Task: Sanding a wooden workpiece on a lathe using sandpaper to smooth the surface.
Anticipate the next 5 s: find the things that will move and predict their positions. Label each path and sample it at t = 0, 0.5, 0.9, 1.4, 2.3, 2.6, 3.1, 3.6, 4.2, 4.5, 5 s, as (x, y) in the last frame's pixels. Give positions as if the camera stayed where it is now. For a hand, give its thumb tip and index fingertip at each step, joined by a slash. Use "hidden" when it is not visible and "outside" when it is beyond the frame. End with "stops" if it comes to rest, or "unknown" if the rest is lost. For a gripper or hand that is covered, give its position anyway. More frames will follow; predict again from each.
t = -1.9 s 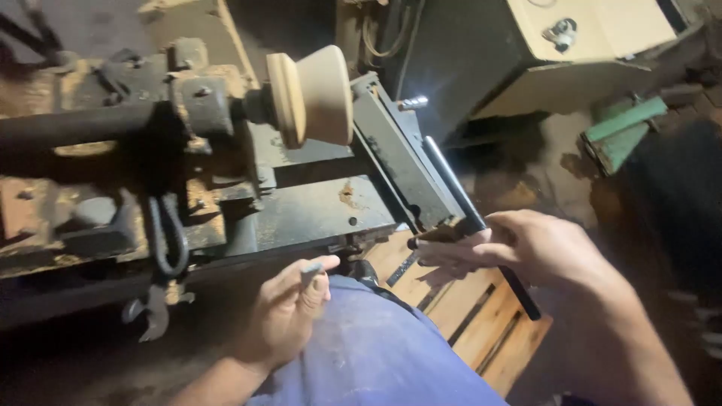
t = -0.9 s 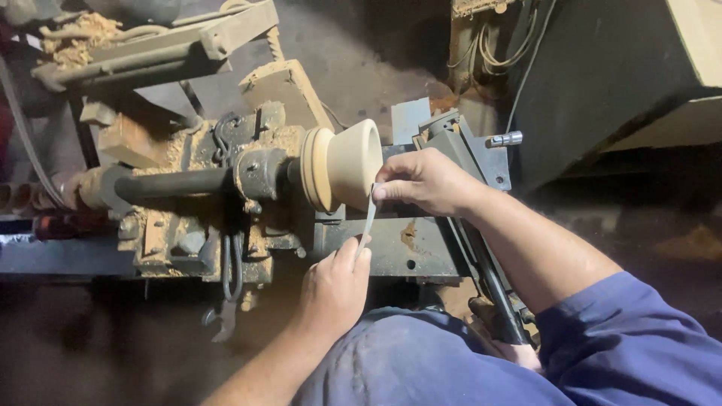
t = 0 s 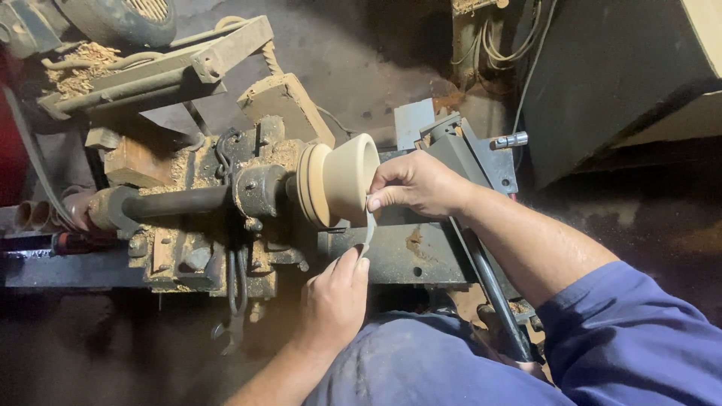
folded sandpaper strip: (369, 230) (351, 229) (360, 216) (367, 202) (358, 205) (341, 201) (331, 219) hidden hidden hidden hidden
left hand: (364, 263)/(359, 272) (356, 259)/(346, 233) (366, 252)/(352, 215) (366, 249)/(372, 209) (356, 243)/(351, 203) (346, 239)/(341, 200) (335, 253)/(315, 211) (320, 255)/(298, 222) (314, 237)/(297, 208) (312, 240)/(293, 208) (312, 244)/(302, 217)
right hand: (370, 207)/(374, 202) (351, 204)/(371, 205) (362, 199)/(375, 201) (362, 194)/(373, 192) (353, 193)/(359, 137) (337, 187)/(341, 131) (320, 192)/(315, 159) (295, 201)/(286, 187) (310, 232)/(271, 212) (318, 235)/(275, 210) (319, 234)/(276, 209)

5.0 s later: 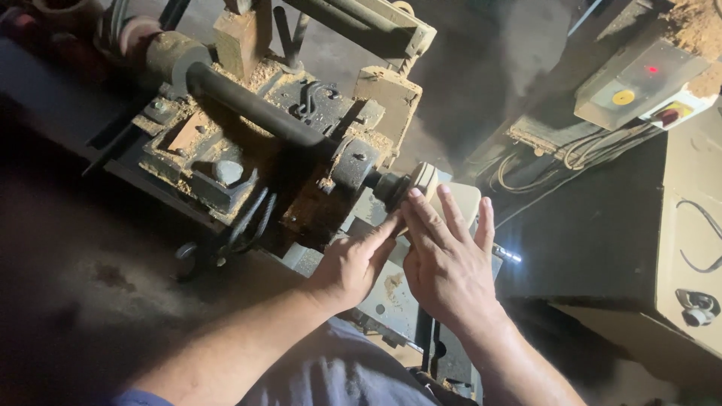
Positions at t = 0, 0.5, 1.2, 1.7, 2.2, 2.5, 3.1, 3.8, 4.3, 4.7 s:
folded sandpaper strip: hidden hidden (419, 219) (430, 198) (433, 206) (432, 205) (432, 210) stops
left hand: (386, 247)/(395, 219) (394, 245)/(397, 201) (426, 236)/(418, 216) (421, 250)/(441, 212) (415, 252)/(439, 213) (419, 255)/(444, 213) (416, 261)/(436, 219) (413, 257)/(435, 215) (411, 257)/(437, 214) (407, 255)/(436, 215)
right hand: (419, 249)/(405, 204) (423, 251)/(415, 209) (442, 195)/(451, 177) (438, 194)/(444, 180) (437, 195)/(444, 166) (431, 195)/(438, 156) (433, 206)/(433, 153) (434, 206)/(430, 148) (440, 208)/(433, 146) (444, 209)/(435, 145)

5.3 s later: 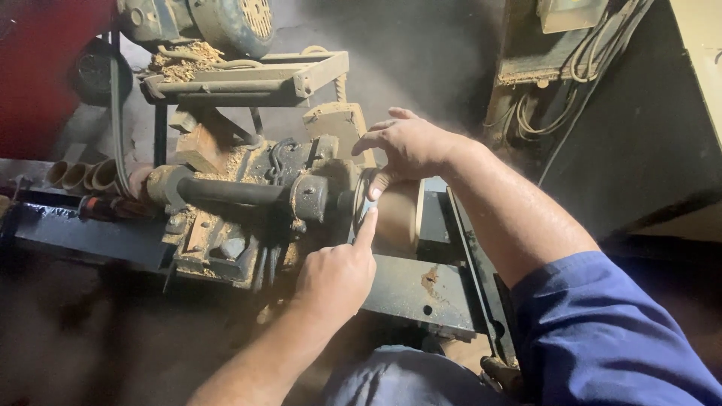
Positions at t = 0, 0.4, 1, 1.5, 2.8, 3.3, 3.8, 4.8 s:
folded sandpaper strip: (369, 208) (366, 206) (363, 210) (352, 222) (342, 214) (349, 211) (360, 202) (376, 189)
left hand: (362, 255)/(372, 209) (361, 253)/(371, 209) (356, 251)/(367, 206) (351, 247)/(357, 208) (353, 259)/(340, 221) (366, 258)/(354, 228) (377, 261)/(366, 238) (370, 262)/(362, 251)
right hand: (365, 200)/(353, 154) (363, 196)/(357, 152) (361, 196)/(351, 154) (348, 194)/(340, 161) (329, 315)/(320, 276) (331, 311)/(321, 268) (336, 313)/(323, 267) (349, 297)/(355, 223)

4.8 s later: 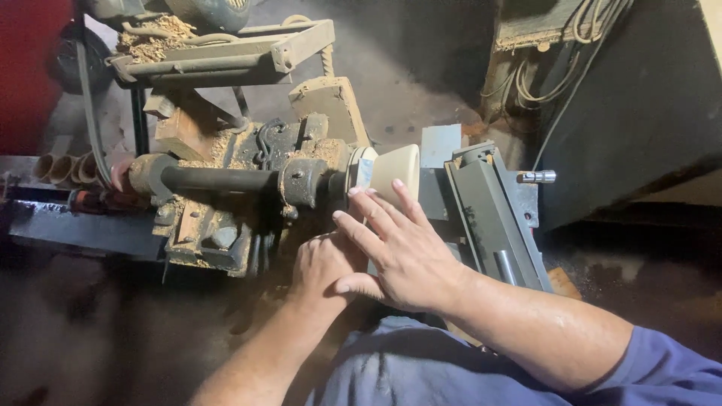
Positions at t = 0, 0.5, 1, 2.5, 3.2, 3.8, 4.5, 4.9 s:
folded sandpaper strip: (363, 175) (363, 174) (362, 173) (356, 190) (356, 191) (356, 191) (348, 215) (338, 223)
left hand: (361, 252)/(354, 240) (356, 249)/(350, 245) (350, 250)/(346, 252) (362, 238)/(359, 197) (357, 239)/(358, 199) (358, 239)/(358, 199) (345, 234)/(346, 195) (335, 238)/(336, 197)
right hand: (337, 294)/(340, 215) (334, 290)/(331, 215) (336, 290)/(331, 218) (359, 175)/(365, 156) (358, 177)/(368, 160) (359, 178)/(368, 160) (346, 174)/(362, 155) (339, 174)/(350, 155)

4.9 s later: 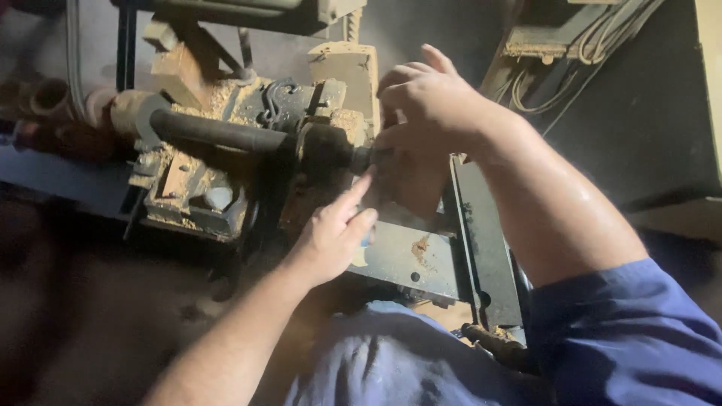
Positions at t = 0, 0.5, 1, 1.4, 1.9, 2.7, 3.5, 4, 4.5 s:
folded sandpaper strip: (370, 197) (402, 191) (405, 185) (407, 182) (418, 185) (413, 183) (456, 176) (463, 175) (457, 177)
left hand: (370, 213)/(371, 169) (402, 247)/(400, 189) (401, 240)/(400, 173) (404, 236)/(398, 169) (417, 238)/(416, 175) (411, 236)/(410, 175) (427, 236)/(451, 189) (430, 234)/(469, 198) (419, 239)/(466, 204)
right hand: (378, 146)/(391, 128) (399, 148)/(422, 133) (404, 136)/(420, 126) (398, 131)/(418, 122) (416, 139)/(436, 134) (416, 136)/(430, 128) (459, 139)/(472, 130) (462, 144)/(463, 114) (461, 151)/(448, 112)

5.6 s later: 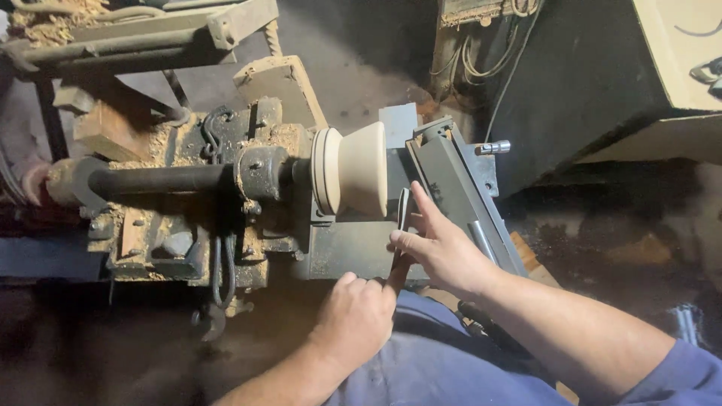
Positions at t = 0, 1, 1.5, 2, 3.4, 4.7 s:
folded sandpaper strip: (403, 217) (388, 229) (388, 224) (387, 217) (382, 180) (383, 177)
left hand: (379, 301)/(380, 309) (387, 312)/(385, 321) (394, 310)/(387, 318) (408, 320)/(389, 320) (402, 314)/(408, 279) (395, 312)/(412, 282)
right hand: (396, 231)/(417, 182) (388, 252)/(387, 199) (391, 253)/(387, 196) (391, 252)/(384, 193) (390, 190)/(399, 206) (393, 183)/(392, 190)

